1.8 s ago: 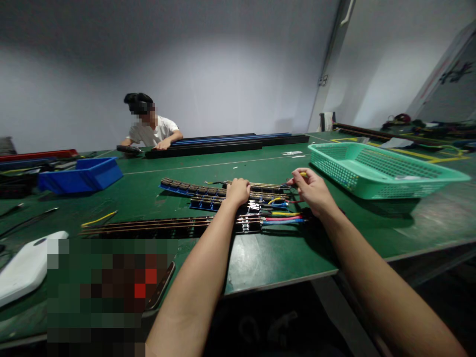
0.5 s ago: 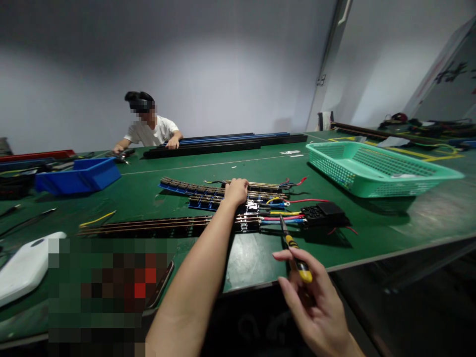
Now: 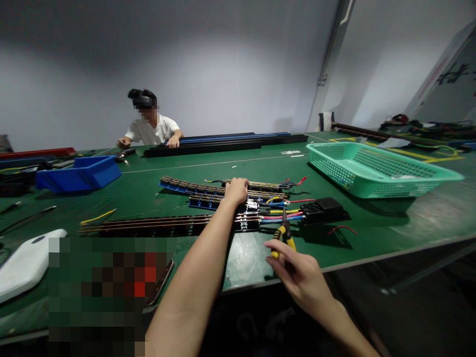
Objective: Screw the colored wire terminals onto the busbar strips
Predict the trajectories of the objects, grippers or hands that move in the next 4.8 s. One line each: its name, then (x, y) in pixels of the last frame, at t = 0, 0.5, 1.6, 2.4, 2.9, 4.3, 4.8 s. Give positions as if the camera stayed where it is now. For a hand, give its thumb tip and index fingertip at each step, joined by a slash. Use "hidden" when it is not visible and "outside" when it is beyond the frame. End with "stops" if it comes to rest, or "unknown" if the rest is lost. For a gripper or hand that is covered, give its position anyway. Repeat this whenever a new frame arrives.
yellow and black needle-nose pliers: (283, 234) (285, 239) (278, 226) (309, 217) (290, 209) (311, 182) (290, 180)
right hand: (274, 257)/(266, 245) (267, 255)/(273, 250) (265, 226)/(264, 228) (310, 210)/(305, 202) (280, 209)/(279, 209) (323, 168)/(324, 159) (280, 177)/(281, 175)

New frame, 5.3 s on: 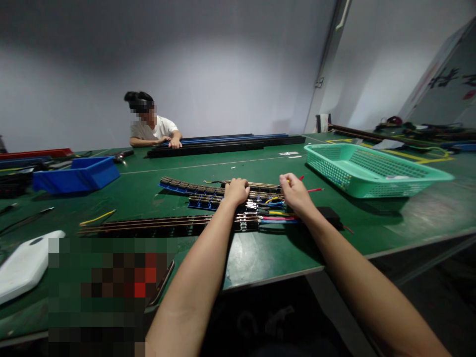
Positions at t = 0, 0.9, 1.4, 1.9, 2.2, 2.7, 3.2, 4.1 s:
yellow and black needle-nose pliers: (286, 185) (273, 253) (295, 264) (281, 230) (281, 238) (294, 239) (287, 222) (309, 221)
right hand: (279, 176)/(283, 185) (260, 286)/(260, 263) (283, 291)/(289, 270) (270, 252)/(258, 240) (268, 259)/(265, 250) (297, 231)/(297, 243) (285, 212)/(282, 219) (308, 213)/(303, 211)

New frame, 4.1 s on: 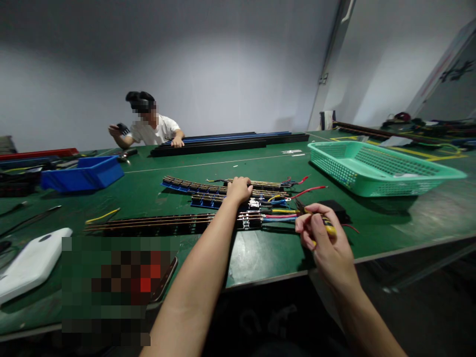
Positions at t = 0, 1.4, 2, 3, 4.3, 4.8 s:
yellow and black needle-nose pliers: (313, 220) (318, 173) (310, 174) (309, 187) (295, 239) (282, 237)
right hand: (312, 212)/(306, 210) (315, 164)/(321, 160) (311, 165)/(313, 165) (306, 173)/(304, 183) (285, 253)/(285, 233) (269, 260)/(268, 242)

